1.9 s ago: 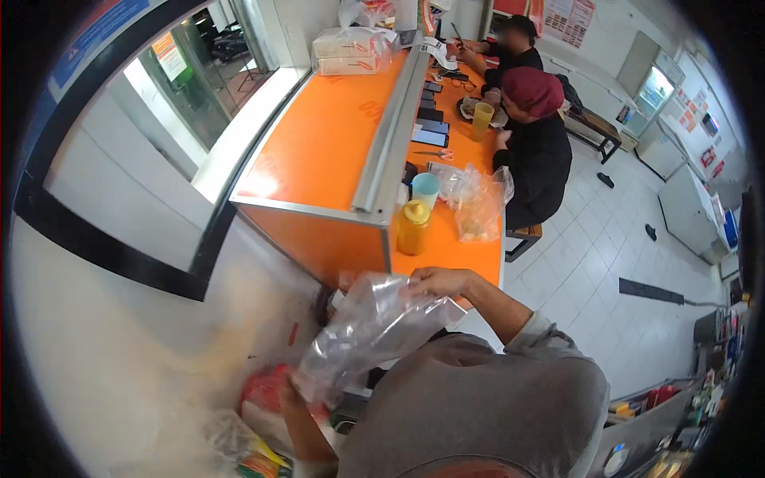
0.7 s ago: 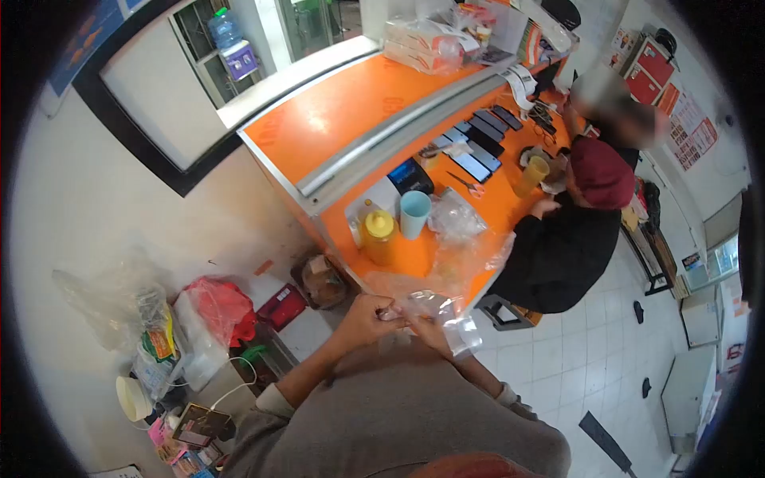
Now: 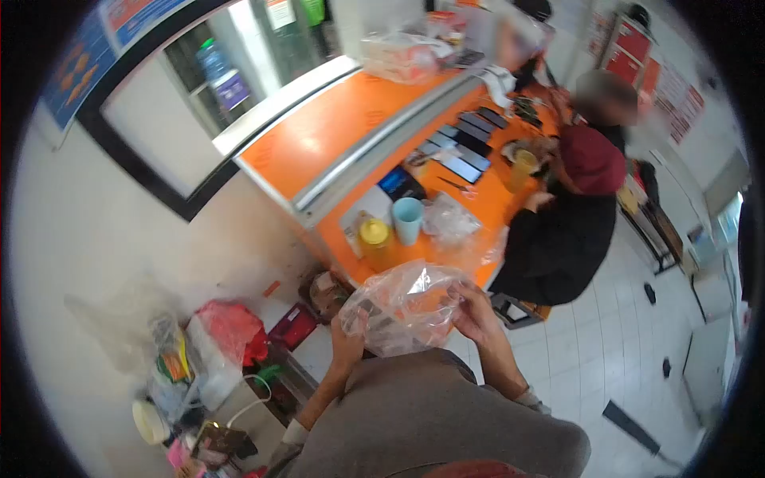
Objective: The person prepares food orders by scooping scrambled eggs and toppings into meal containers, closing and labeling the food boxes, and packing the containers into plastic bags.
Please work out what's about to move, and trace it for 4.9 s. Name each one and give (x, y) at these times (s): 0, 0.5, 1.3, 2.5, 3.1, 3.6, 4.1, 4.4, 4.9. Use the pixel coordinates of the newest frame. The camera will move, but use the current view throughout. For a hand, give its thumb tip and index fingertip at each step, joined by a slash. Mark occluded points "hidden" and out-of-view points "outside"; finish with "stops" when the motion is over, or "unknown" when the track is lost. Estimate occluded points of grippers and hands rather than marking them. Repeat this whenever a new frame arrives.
large clear plastic bag: (403, 308) (396, 326) (409, 337) (324, 394) outside outside outside outside outside
left hand: (348, 314)/(339, 306) (364, 321)/(363, 311) (363, 356)/(366, 351) (317, 435)/(317, 425) outside outside outside outside outside
right hand: (457, 281)/(454, 280) (443, 322)/(447, 291) (469, 360)/(468, 352) (340, 402)/(321, 391) outside outside outside outside outside

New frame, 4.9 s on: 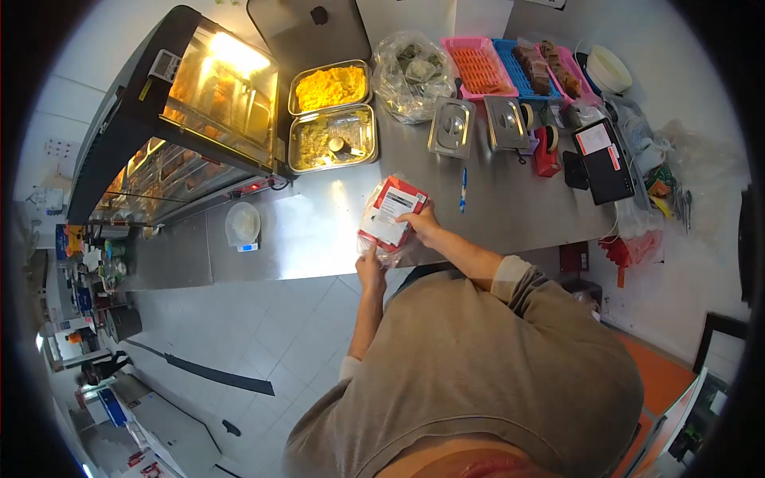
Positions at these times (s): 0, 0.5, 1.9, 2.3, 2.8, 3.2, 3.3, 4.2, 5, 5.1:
large clear plastic bag: (391, 227) (388, 210) (408, 196) (408, 196) (408, 196) (408, 196) (408, 196) (408, 196) (377, 222) (376, 214)
small clear plastic packet of utensils: (582, 115) (582, 115) (582, 115) (582, 115) (586, 117) (594, 107) (596, 98) (590, 98) (569, 111) (569, 111)
left hand: (371, 240)/(378, 241) (350, 243)/(363, 243) (414, 111)/(391, 106) (521, 91)/(504, 94) (527, 111)/(517, 112) (531, 117)/(523, 116) (551, 110)/(545, 106) (597, 111)/(593, 96) (333, 206)/(333, 211) (326, 202)/(328, 209)
right hand: (403, 209)/(411, 199) (413, 164)/(418, 169) (602, 95)/(606, 87) (599, 94)/(599, 87) (599, 111)/(598, 110) (607, 96)/(605, 94) (612, 93)/(611, 92) (602, 108)/(601, 99) (355, 219)/(350, 216) (353, 219)/(350, 214)

